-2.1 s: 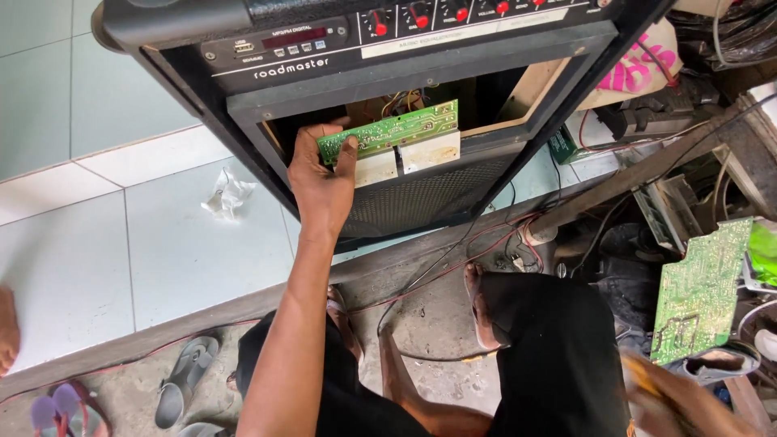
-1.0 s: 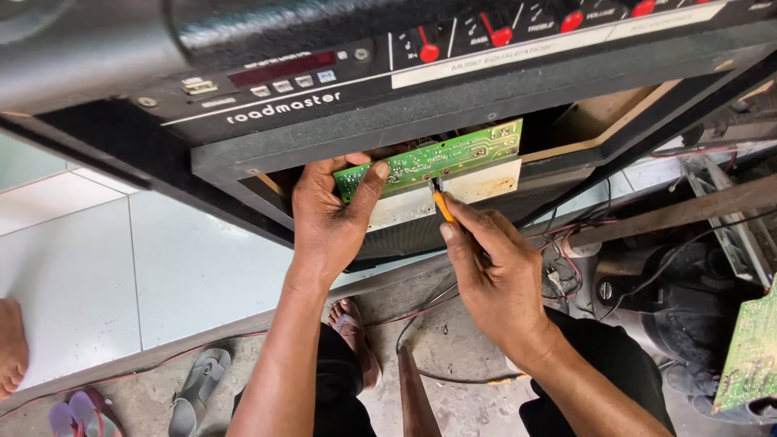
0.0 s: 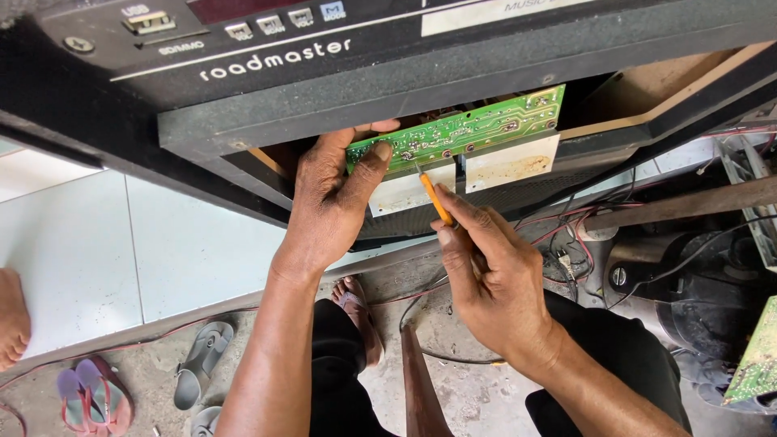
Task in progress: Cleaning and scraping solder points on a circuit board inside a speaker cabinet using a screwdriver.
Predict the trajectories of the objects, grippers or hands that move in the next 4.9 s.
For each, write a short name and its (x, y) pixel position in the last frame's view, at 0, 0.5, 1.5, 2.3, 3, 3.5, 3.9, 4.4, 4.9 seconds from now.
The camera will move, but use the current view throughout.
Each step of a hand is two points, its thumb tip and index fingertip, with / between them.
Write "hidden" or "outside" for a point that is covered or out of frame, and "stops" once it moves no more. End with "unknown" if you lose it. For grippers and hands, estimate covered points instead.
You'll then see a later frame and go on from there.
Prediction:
left hand: (382, 147)/(396, 128) (394, 163)/(402, 129) stops

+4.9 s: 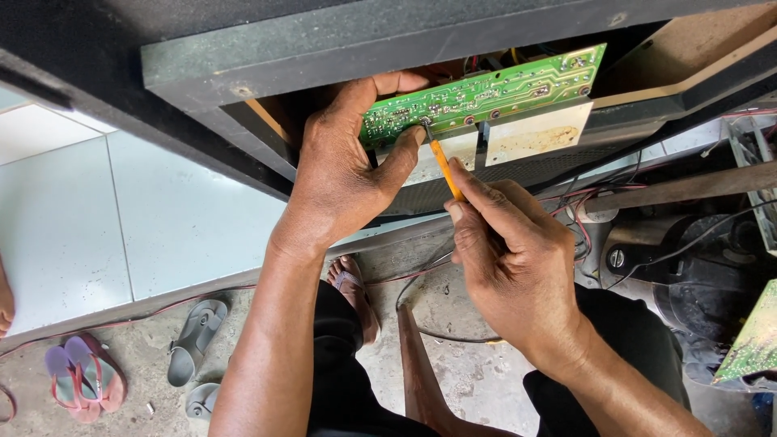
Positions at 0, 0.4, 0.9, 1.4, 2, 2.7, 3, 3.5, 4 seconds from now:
orange-handled screwdriver: (458, 194) (458, 195) (456, 188) (460, 194) (461, 194) (459, 193) (460, 193) (456, 191) (452, 168)
left hand: (415, 132)/(420, 85) (408, 137)/(421, 84) (441, 148)/(426, 84) (438, 147)/(427, 85) (437, 146)/(425, 85) (436, 146)/(424, 84) (435, 145)/(426, 84) (435, 144)/(424, 85) (432, 138)/(427, 83)

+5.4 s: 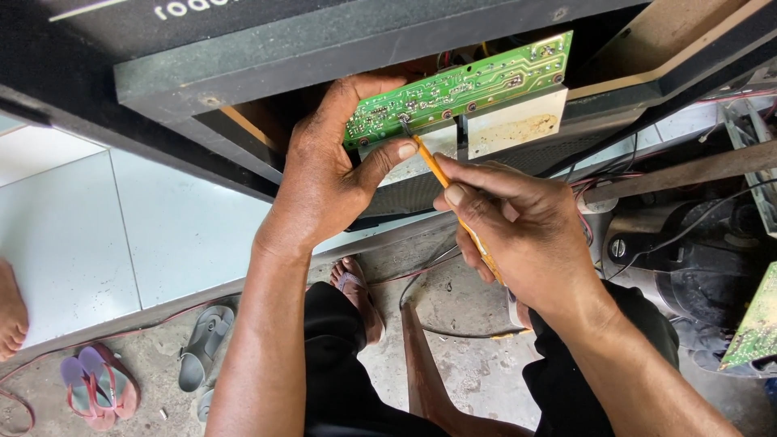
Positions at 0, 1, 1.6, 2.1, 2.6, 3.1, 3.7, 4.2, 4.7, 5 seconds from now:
orange-handled screwdriver: (452, 194) (437, 162) (432, 157) (457, 166) (444, 167) (438, 169) (431, 159) (431, 152) (448, 153) (445, 174)
right hand: (451, 191)/(435, 158) (454, 188)/(440, 155) (449, 189)/(435, 158) (462, 178)/(455, 148) (454, 183)/(441, 154) (450, 189)/(438, 156) (449, 189)/(435, 156) (450, 183)/(434, 157) (464, 177)/(454, 149) (454, 188)/(444, 156)

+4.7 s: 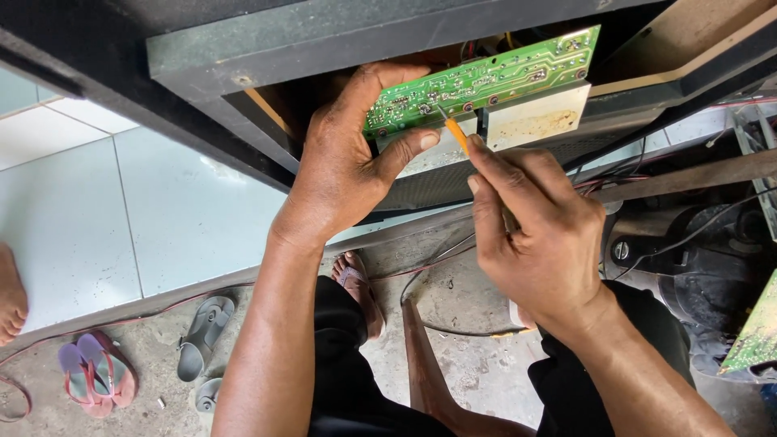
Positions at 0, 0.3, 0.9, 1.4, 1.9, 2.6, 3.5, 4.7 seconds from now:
orange-handled screwdriver: (466, 148) (462, 169) (464, 175) (470, 187) (461, 176) (458, 174) (454, 150) (458, 149)
right hand: (481, 173)/(473, 143) (471, 184)/(463, 151) (467, 192)/(454, 154) (470, 179)/(454, 147) (465, 187)/(459, 149) (464, 187)/(453, 150) (474, 174)/(459, 148) (478, 175)/(462, 143)

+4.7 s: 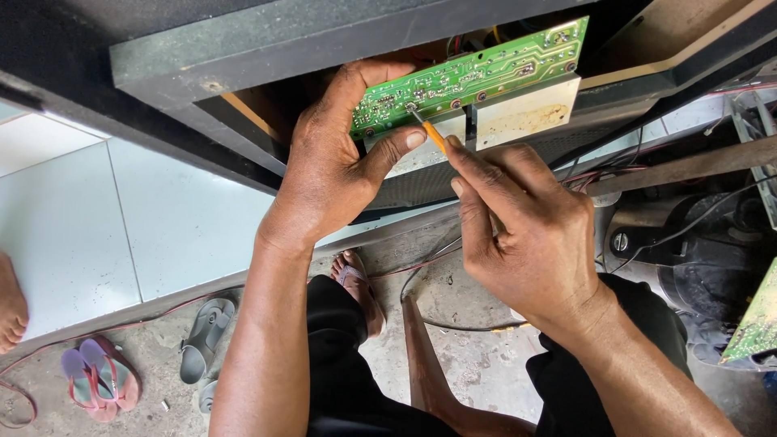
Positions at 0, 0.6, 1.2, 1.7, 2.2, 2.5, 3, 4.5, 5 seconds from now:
orange-handled screwdriver: (444, 148) (440, 144) (431, 149) (434, 154) (448, 176) (450, 175) (455, 174) (453, 175) (460, 189)
right hand: (465, 174)/(448, 143) (472, 168)/(442, 144) (454, 192)/(435, 148) (445, 188)/(441, 153) (453, 188)/(445, 154) (453, 184)/(444, 150) (456, 183)/(448, 152) (453, 189)/(443, 150) (454, 182)/(441, 148)

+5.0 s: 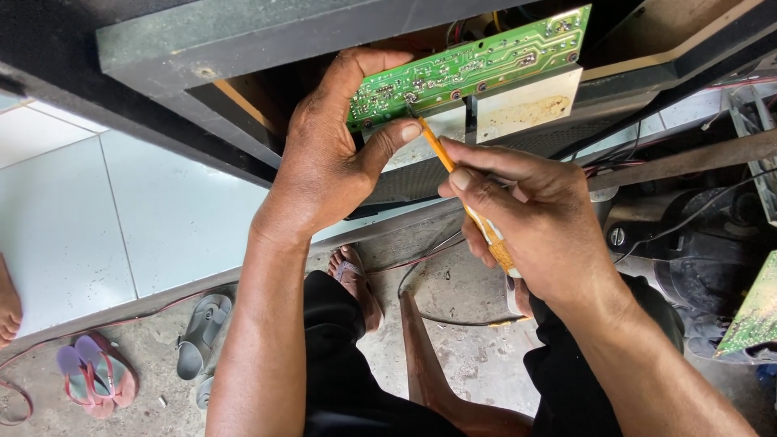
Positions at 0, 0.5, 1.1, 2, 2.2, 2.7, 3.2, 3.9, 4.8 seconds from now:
orange-handled screwdriver: (460, 182) (455, 177) (461, 182) (460, 179) (452, 173) (452, 171) (453, 169) (454, 168) (434, 146)

